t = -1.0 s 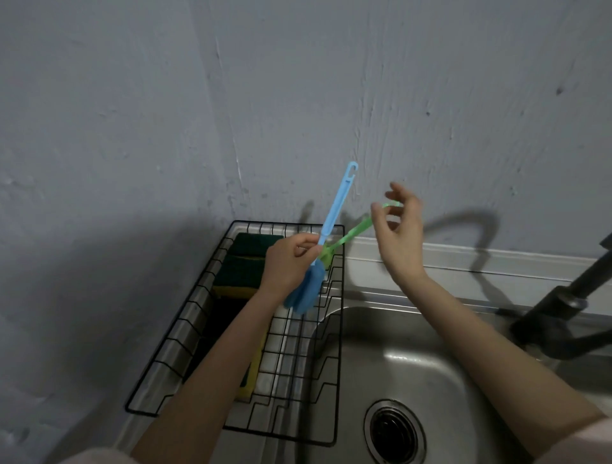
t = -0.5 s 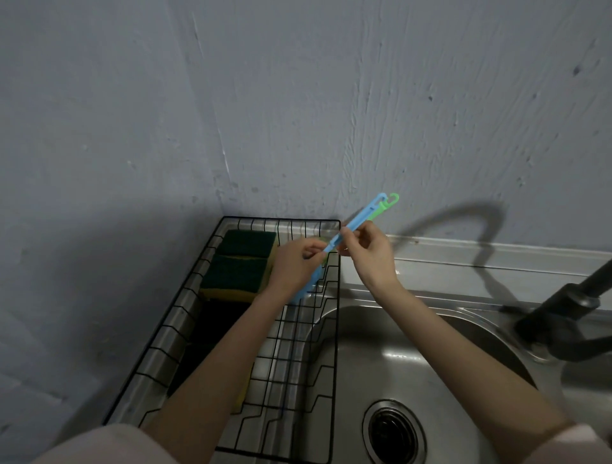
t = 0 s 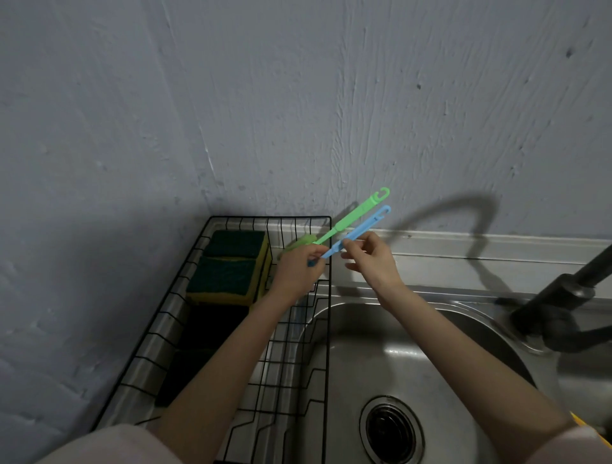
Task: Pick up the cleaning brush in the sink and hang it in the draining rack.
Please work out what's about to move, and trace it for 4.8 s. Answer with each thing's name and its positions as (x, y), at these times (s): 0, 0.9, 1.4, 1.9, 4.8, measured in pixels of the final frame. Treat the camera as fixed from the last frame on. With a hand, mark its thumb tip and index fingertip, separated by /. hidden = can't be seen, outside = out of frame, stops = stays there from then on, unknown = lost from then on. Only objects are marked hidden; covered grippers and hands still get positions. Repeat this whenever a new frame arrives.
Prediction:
blue sponge-head cleaning brush: (334, 250) (343, 266) stops
yellow sponge-head cleaning brush: (588, 429) (588, 429) (588, 429) (588, 429) (440, 372)
left hand: (323, 255)/(327, 245) (388, 321)/(382, 297) (489, 405)/(470, 369) (597, 436)/(572, 423) outside/(506, 451)
right hand: (344, 238)/(346, 238) (402, 302)/(393, 289) (538, 392)/(515, 365) outside unknown

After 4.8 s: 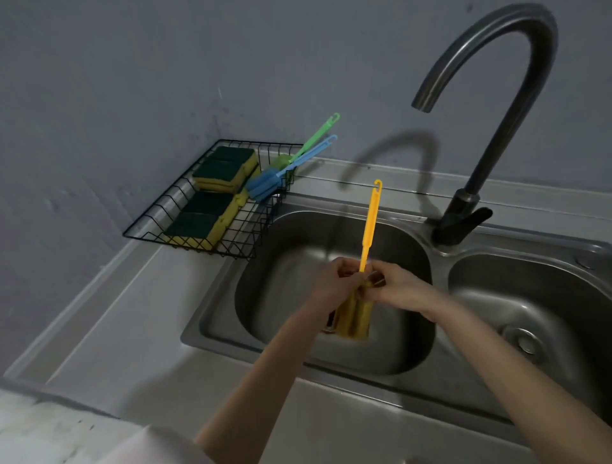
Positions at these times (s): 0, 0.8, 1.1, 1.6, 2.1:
yellow sponge-head cleaning brush: (364, 260) (247, 152) (240, 129) (265, 152) (277, 161)
left hand: (369, 275)/(364, 268) (250, 183)/(263, 165) (244, 157)/(257, 141) (259, 177)/(274, 165) (269, 185)/(283, 175)

